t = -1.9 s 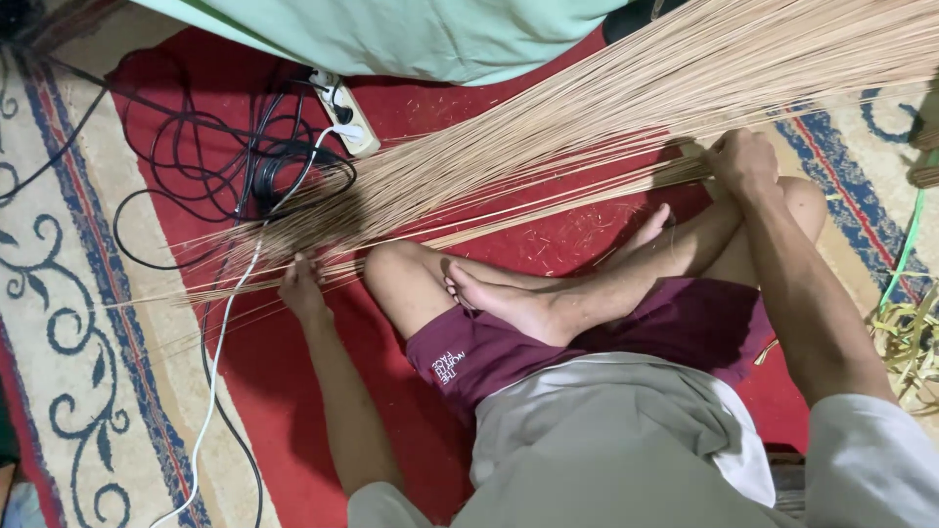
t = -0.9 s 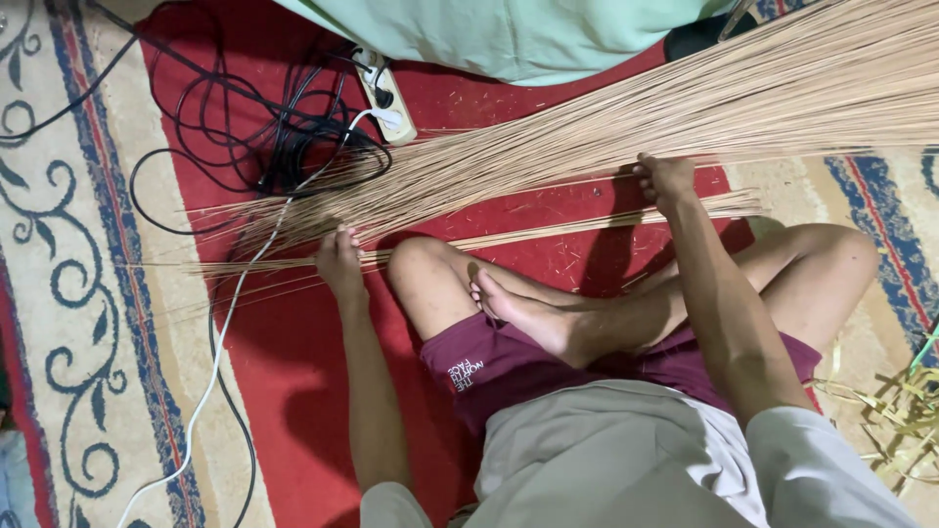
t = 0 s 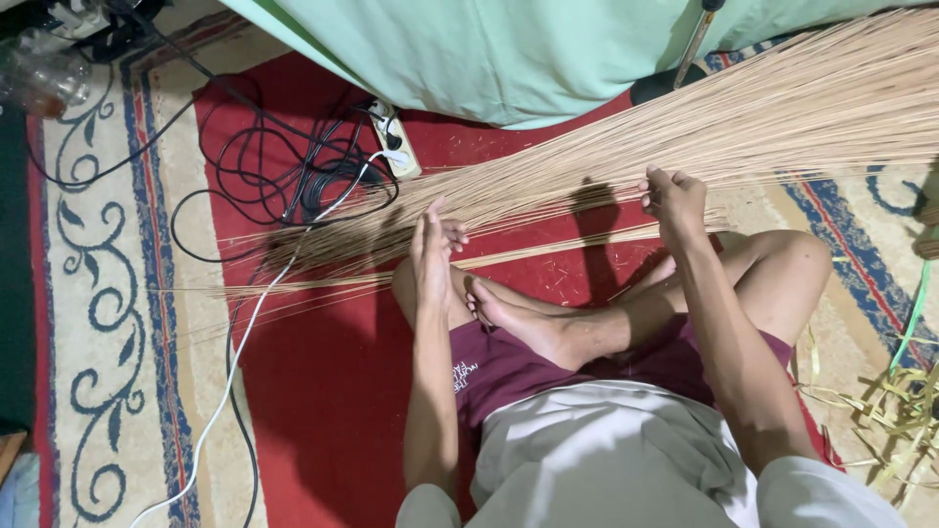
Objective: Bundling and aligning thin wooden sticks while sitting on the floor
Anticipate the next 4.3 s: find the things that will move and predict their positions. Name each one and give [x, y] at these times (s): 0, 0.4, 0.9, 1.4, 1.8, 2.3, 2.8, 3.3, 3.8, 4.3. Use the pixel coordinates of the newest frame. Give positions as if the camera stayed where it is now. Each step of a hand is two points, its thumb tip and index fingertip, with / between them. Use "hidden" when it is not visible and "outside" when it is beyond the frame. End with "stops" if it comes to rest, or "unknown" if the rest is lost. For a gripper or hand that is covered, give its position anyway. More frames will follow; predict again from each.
thin wooden stick: [690, 166] [690, 174] [665, 190] [650, 224] [644, 246] [624, 259] [612, 268] [584, 272] [556, 276] [543, 294]
left hand: [432, 213]/[443, 200] [448, 239]/[479, 229] [468, 260]/[497, 253] [478, 291]/[514, 284] [482, 302]/[505, 297] [461, 299]/[491, 293] [488, 296]/[515, 293] [488, 292]/[517, 290] [467, 287]/[501, 282] [486, 292]/[520, 295]
right hand: [649, 166]/[651, 178] [648, 163]/[641, 171] [617, 194]/[604, 210] [562, 250]/[557, 264] [546, 283]/[537, 281] [587, 259]/[560, 254] [573, 268]/[554, 261] [570, 275]/[551, 260] [570, 267]/[556, 254] [566, 283]/[558, 270]

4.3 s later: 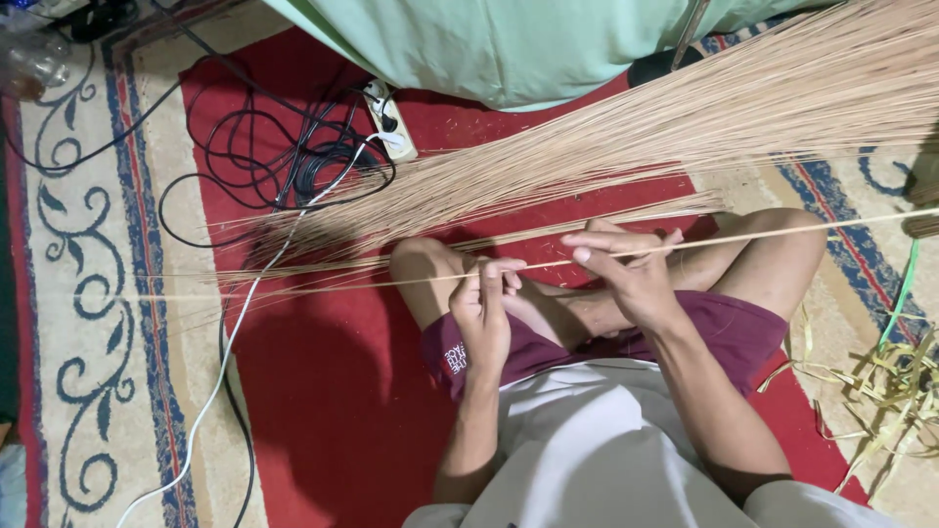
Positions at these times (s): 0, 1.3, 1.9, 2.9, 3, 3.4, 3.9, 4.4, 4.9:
thin wooden stick: [550, 264] [521, 247] [486, 252] [422, 262] [425, 265] [386, 272] [384, 286] [433, 300] [431, 286]
left hand: [494, 262]/[527, 266] [463, 242]/[495, 247] [473, 246]/[507, 248] [442, 251]/[471, 249] [460, 251]/[498, 255] [460, 257]/[497, 265] [479, 266]/[501, 259] [537, 261]/[547, 261] [552, 259]/[565, 258]
right hand: [574, 253]/[565, 240] [660, 210]/[650, 179] [634, 217]/[615, 182] [659, 212]/[653, 193] [641, 225]/[637, 213] [627, 240]/[633, 216] [663, 231]/[656, 240] [588, 241]/[580, 253] [560, 272]/[556, 277]

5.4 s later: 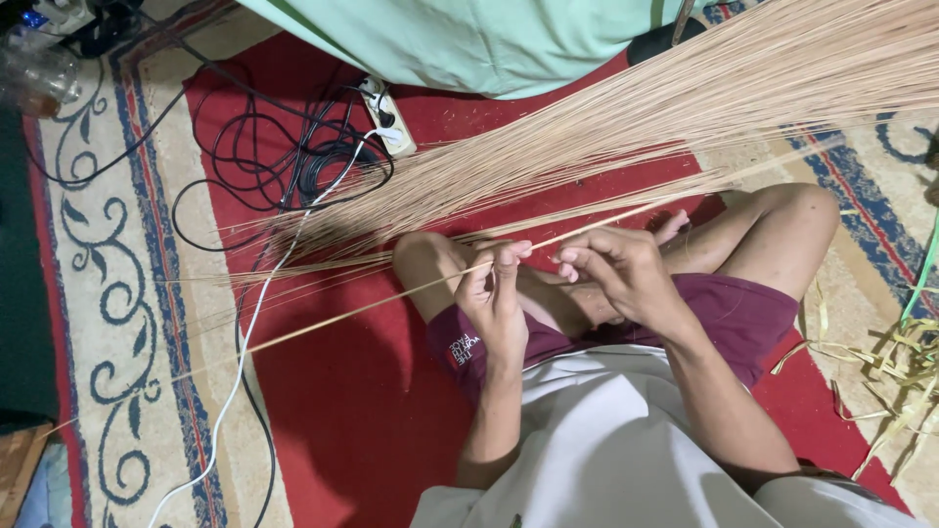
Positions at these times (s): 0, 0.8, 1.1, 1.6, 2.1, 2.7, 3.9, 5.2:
thin wooden stick: [448, 279] [455, 276] [507, 276] [524, 254] [475, 266] [508, 259] [493, 263] [488, 271]
left hand: [510, 247]/[528, 248] [515, 249]/[534, 252] [540, 254]/[568, 258] [506, 253]/[525, 254] [487, 253]/[507, 255] [503, 252]/[527, 250] [503, 251]/[522, 251] [508, 254]/[529, 256]
right hand: [560, 251]/[559, 263] [553, 257]/[546, 243] [593, 234]/[571, 251] [566, 244]/[549, 242] [576, 246]/[566, 233] [599, 219]/[564, 236] [576, 240]/[573, 231] [580, 245]/[579, 233]

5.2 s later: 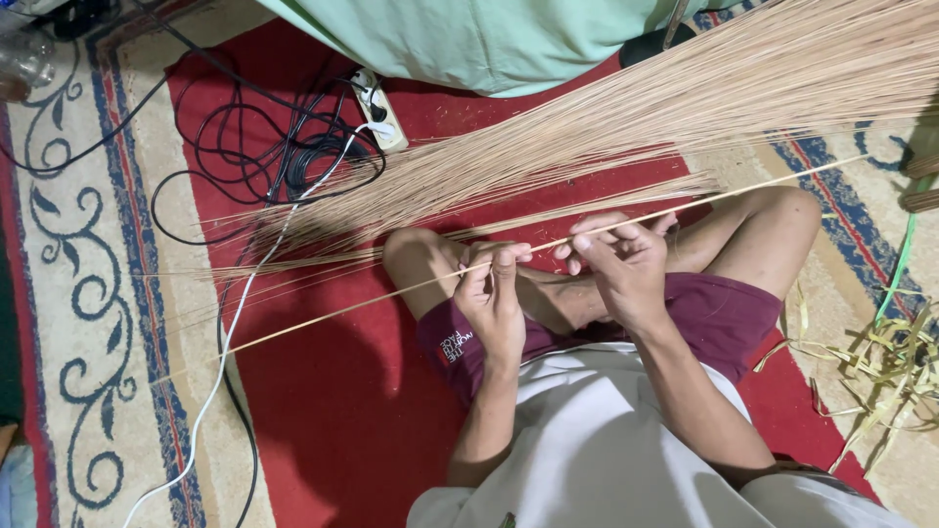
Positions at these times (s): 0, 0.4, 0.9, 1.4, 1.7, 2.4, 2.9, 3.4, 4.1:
thin wooden stick: [484, 264] [449, 266] [434, 261] [447, 263] [439, 262] [414, 276] [358, 287] [329, 284] [303, 267]
left hand: [505, 246]/[526, 249] [492, 246]/[513, 246] [486, 239]/[504, 236] [535, 247]/[538, 238] [547, 252]/[539, 236] [525, 248]/[543, 237] [533, 242]/[552, 238] [543, 242]/[564, 239] [511, 237]/[538, 235]
right hand: [576, 239]/[575, 227] [576, 243]/[565, 224] [603, 236]/[577, 228] [588, 227]/[573, 230] [581, 232]/[569, 236] [593, 231]/[578, 234] [603, 225]/[594, 229] [603, 232]/[593, 236] [599, 245]/[589, 232]

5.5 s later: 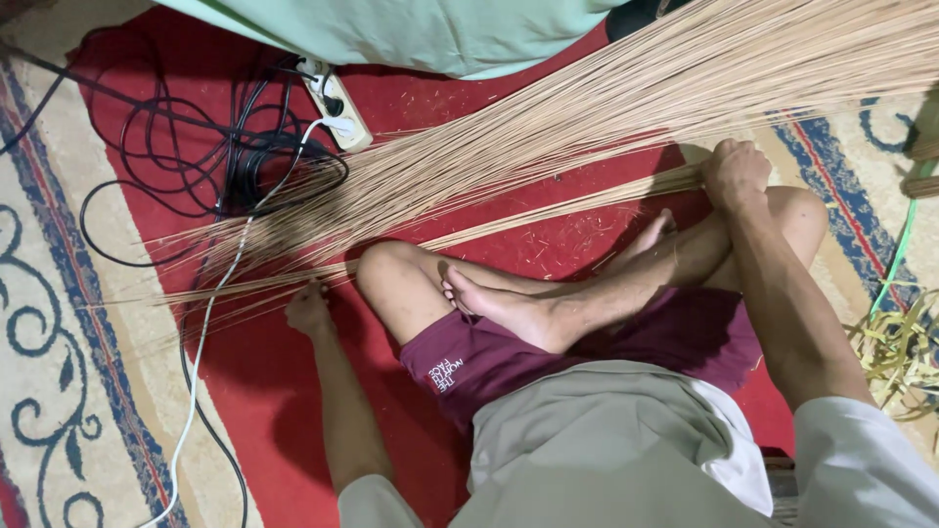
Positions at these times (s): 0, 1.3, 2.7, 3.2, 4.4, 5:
thin wooden stick: hidden [675, 142] [655, 301] [634, 295] [579, 312] [515, 323]
left hand: [314, 279]/[318, 283] [427, 236]/[422, 214] [438, 369]/[453, 356] [472, 355]/[488, 340] [469, 342]/[505, 332] [458, 340]/[498, 331]
right hand: [708, 160]/[727, 159] [635, 132]/[639, 144] [533, 312]/[525, 321] [546, 312]/[513, 296] [555, 308]/[535, 290] [570, 300]/[557, 275]

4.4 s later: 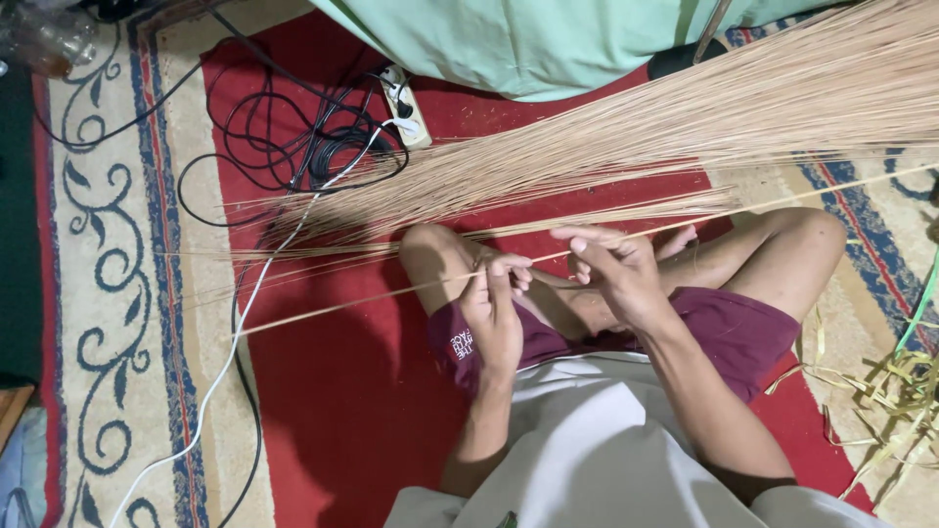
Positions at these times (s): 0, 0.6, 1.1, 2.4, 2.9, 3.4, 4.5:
thin wooden stick: [594, 246] [538, 250] [543, 259] [528, 269] [500, 272] [493, 279] [545, 263]
left hand: [496, 258]/[528, 259] [488, 252]/[522, 255] [509, 259]/[539, 260] [491, 265]/[523, 262] [488, 264]/[520, 268] [505, 268]/[535, 271] [466, 259]/[497, 269]
right hand: [574, 244]/[558, 229] [588, 239]/[579, 215] [582, 248]/[567, 241] [604, 257]/[596, 259] [650, 229]/[632, 221] [632, 247]/[604, 249] [692, 232]/[692, 215]

